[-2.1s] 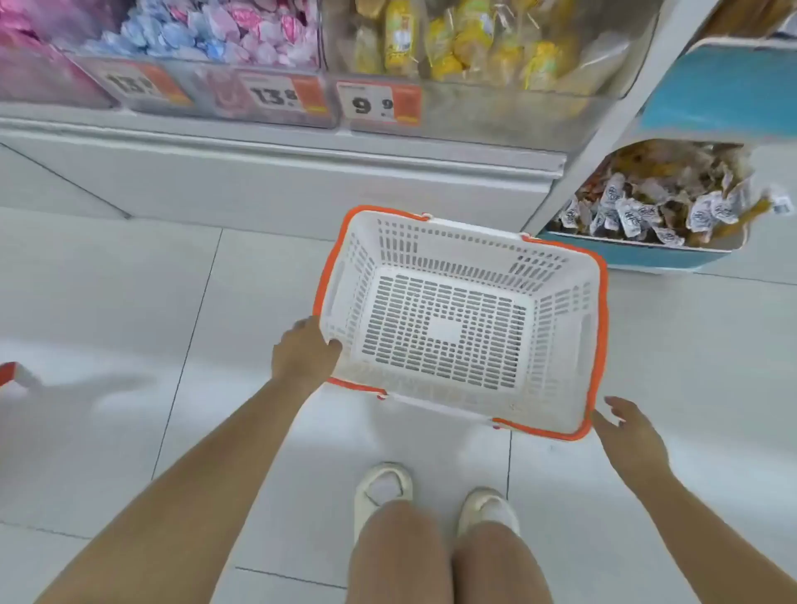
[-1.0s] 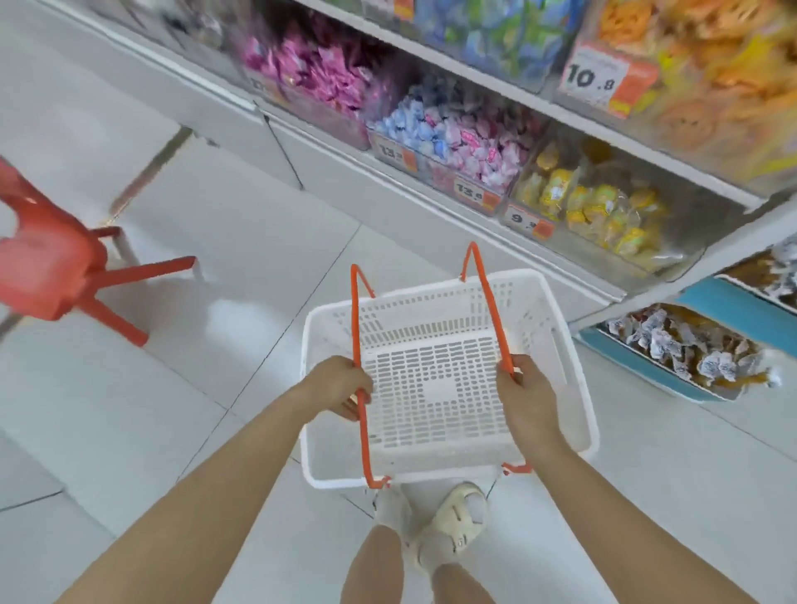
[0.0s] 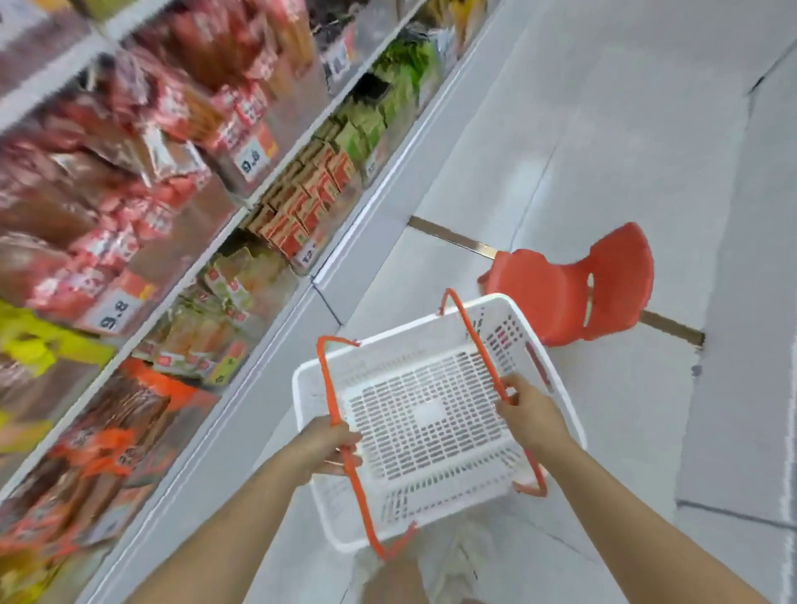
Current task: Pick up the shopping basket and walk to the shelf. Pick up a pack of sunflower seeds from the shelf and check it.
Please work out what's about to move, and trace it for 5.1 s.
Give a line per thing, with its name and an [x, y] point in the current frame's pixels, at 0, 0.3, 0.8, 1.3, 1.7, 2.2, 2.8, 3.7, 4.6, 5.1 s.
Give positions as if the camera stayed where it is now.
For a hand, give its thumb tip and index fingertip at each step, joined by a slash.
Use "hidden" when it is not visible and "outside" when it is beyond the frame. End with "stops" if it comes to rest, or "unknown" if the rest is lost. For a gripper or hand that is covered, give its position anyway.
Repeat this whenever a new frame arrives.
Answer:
white shopping basket with orange handles: [432, 415] [381, 374] [354, 362] [357, 370] [349, 370] [354, 360] stops
clear bin of red sunflower seed packs: [305, 205] [305, 205] [305, 205] [305, 205] [305, 205] [305, 205] [305, 205] [315, 195] [327, 207] [325, 209]
left hand: [359, 439]/[352, 435] [317, 402]/[313, 395] [305, 387]/[302, 384] [306, 408]/[306, 407] [305, 411]/[289, 424] [296, 318]/[295, 317] [320, 233]/[315, 230] [320, 210]/[314, 215] [348, 232]/[345, 241] [347, 237]/[343, 237]
right hand: [499, 399]/[494, 387] [430, 321]/[425, 317] [390, 292]/[386, 294] [388, 309]/[384, 309] [385, 299]/[379, 286] [379, 228]/[374, 221] [362, 193]/[342, 188] [340, 191]/[335, 184] [363, 208]/[359, 206] [370, 207]/[362, 203]

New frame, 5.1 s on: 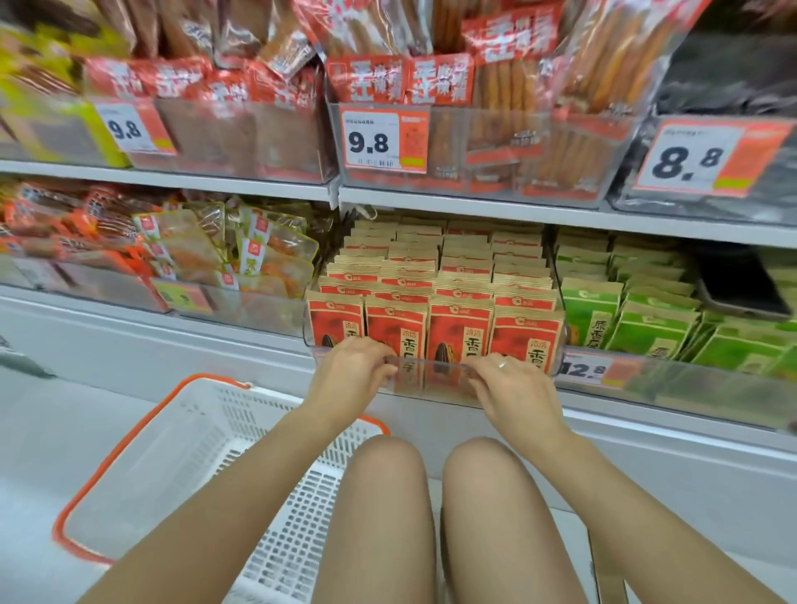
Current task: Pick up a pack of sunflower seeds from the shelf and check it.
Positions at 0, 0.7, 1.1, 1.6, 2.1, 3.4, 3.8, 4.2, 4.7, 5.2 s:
red and tan sunflower seed pack: hidden hidden hidden hidden [378, 237] [377, 221] [416, 249] [451, 337] [440, 374] [439, 380]
left hand: [389, 364]/[389, 360] [367, 257]/[365, 256] [378, 240]/[377, 240] [392, 224]/[384, 229] [386, 249]/[373, 263] [367, 253]/[355, 201] [403, 283]/[397, 250] [440, 349]/[437, 324] [412, 401]/[415, 365] [464, 432]/[405, 357]
right hand: [478, 387]/[471, 366] [411, 275]/[417, 258] [396, 243]/[414, 220] [402, 247]/[420, 228] [385, 227]/[389, 235] [407, 200]/[387, 206] [488, 186]/[445, 184] [486, 338]/[467, 315] [471, 361]/[455, 347] [461, 378]/[462, 359]

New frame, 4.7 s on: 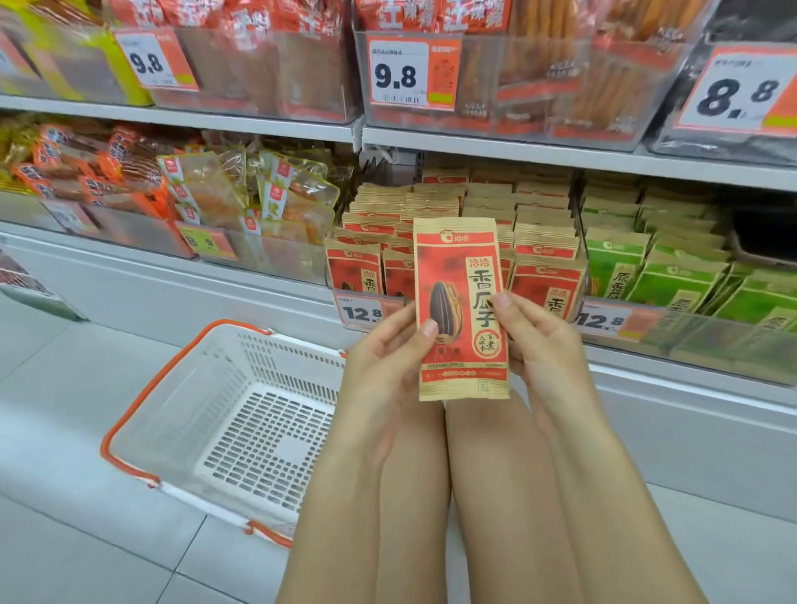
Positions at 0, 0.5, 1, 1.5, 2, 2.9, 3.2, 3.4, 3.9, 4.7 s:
red and tan sunflower seed pack: [461, 309] [460, 314] [468, 316] [466, 316] [392, 274] [436, 302] [464, 315] [459, 316] [462, 320] [468, 326]
left hand: [434, 331]/[437, 302] [483, 361]/[427, 294] [487, 369]/[462, 300] [480, 364]/[459, 302] [416, 312]/[387, 277] [404, 317]/[441, 302] [418, 329]/[452, 315] [428, 328]/[449, 312] [429, 332]/[449, 320] [484, 375]/[458, 311]
right hand: [493, 297]/[477, 284] [482, 312]/[484, 296] [487, 242]/[481, 252] [487, 241]/[474, 244] [446, 342]/[438, 338] [472, 321]/[466, 304] [500, 330]/[488, 308] [493, 334]/[484, 310] [509, 323]/[490, 301] [485, 326]/[485, 310]

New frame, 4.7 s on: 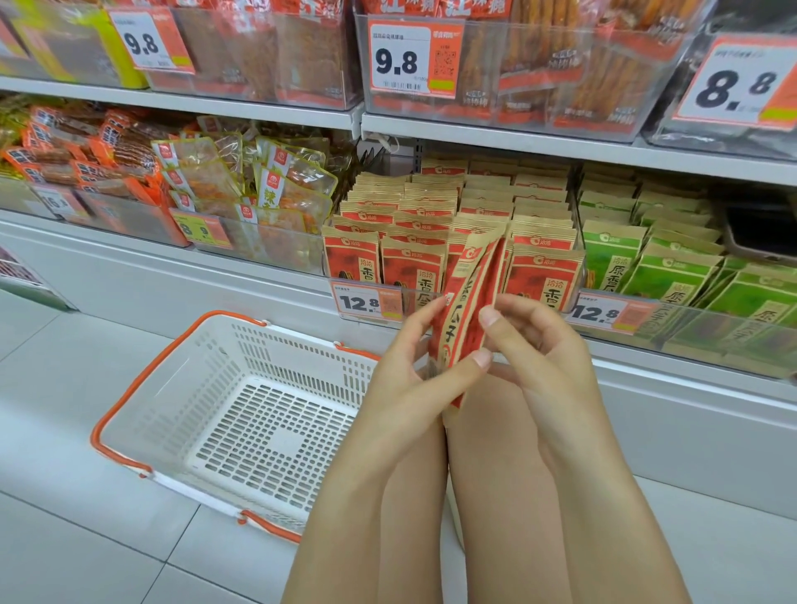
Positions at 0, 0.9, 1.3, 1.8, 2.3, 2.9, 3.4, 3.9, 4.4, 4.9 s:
red and tan sunflower seed pack: [467, 311] [464, 322] [416, 292] [413, 296] [418, 291] [459, 304] [449, 299] [448, 190] [428, 131] [409, 155]
left hand: [483, 360]/[457, 297] [474, 366]/[460, 309] [435, 326]/[412, 294] [436, 319]/[403, 290] [430, 321]/[409, 288] [418, 317]/[461, 311] [428, 331]/[428, 297] [411, 233]/[416, 199] [383, 179]/[382, 164] [406, 182]/[393, 188]
right hand: [484, 311]/[485, 296] [493, 242]/[487, 242] [468, 339]/[461, 340] [449, 357]/[444, 352] [456, 353]/[443, 347] [487, 333]/[470, 323] [483, 329]/[479, 306] [466, 187]/[462, 194] [451, 134]/[441, 123] [428, 170]/[421, 146]

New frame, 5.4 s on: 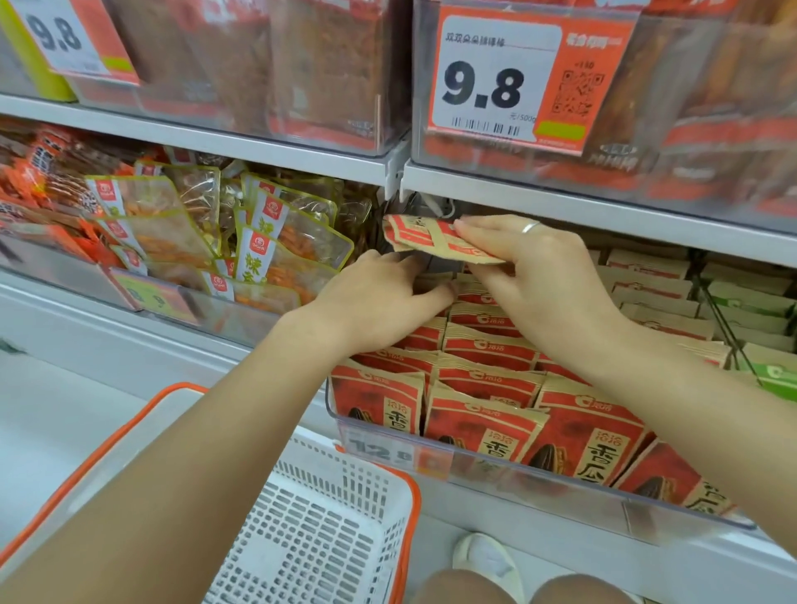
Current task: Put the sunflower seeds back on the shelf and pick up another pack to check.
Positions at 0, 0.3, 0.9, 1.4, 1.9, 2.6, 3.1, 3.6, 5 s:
red and tan sunflower seed pack: hidden hidden hidden hidden hidden [423, 261] [422, 263] [527, 207] outside
left hand: [456, 281]/[441, 269] [455, 281]/[421, 290] [456, 281]/[423, 288] [456, 281]/[427, 279] [458, 283]/[423, 286] [450, 291]/[417, 281] [415, 263]/[406, 255] [466, 278]/[461, 217] outside
right hand: [467, 253]/[456, 217] [472, 240]/[464, 245] [441, 236]/[449, 238] [466, 236]/[452, 218] [435, 249]/[441, 224] [443, 238]/[437, 244] [455, 244]/[445, 238] [747, 7]/[671, 9] outside

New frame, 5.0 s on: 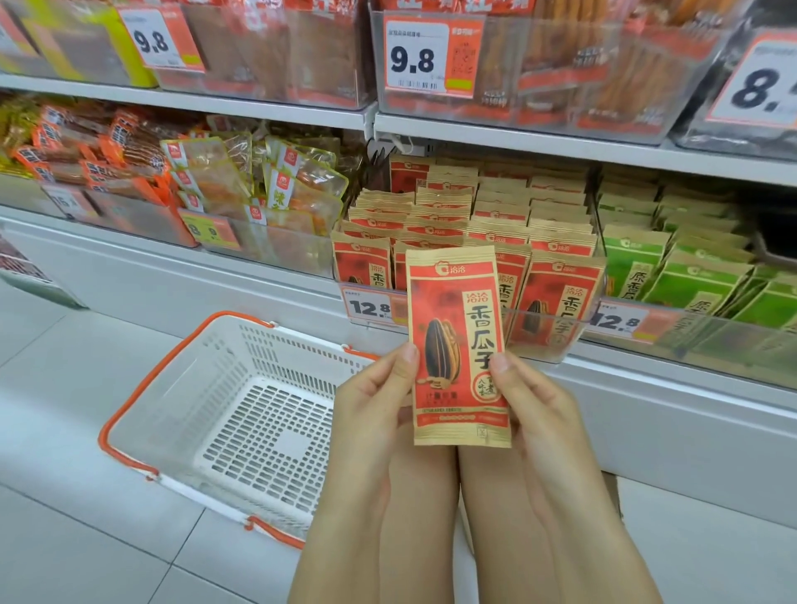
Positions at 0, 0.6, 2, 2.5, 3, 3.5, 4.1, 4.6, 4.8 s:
red and tan sunflower seed pack: [457, 346] [450, 338] [389, 306] [407, 316] [476, 329] [467, 336] [464, 347] [465, 351] [475, 356]
left hand: [415, 350]/[444, 346] [486, 375]/[459, 327] [402, 339]/[408, 322] [398, 328]/[433, 327] [411, 341]/[459, 337] [432, 355]/[445, 327] [486, 410]/[459, 328] [480, 410]/[463, 331] [473, 389]/[456, 325]
right hand: [494, 357]/[464, 343] [476, 359]/[459, 325] [427, 389]/[421, 384] [454, 375]/[437, 362] [517, 353]/[497, 332] [491, 354]/[499, 332] [486, 358]/[472, 336] [494, 268]/[488, 274] [497, 272]/[489, 277]

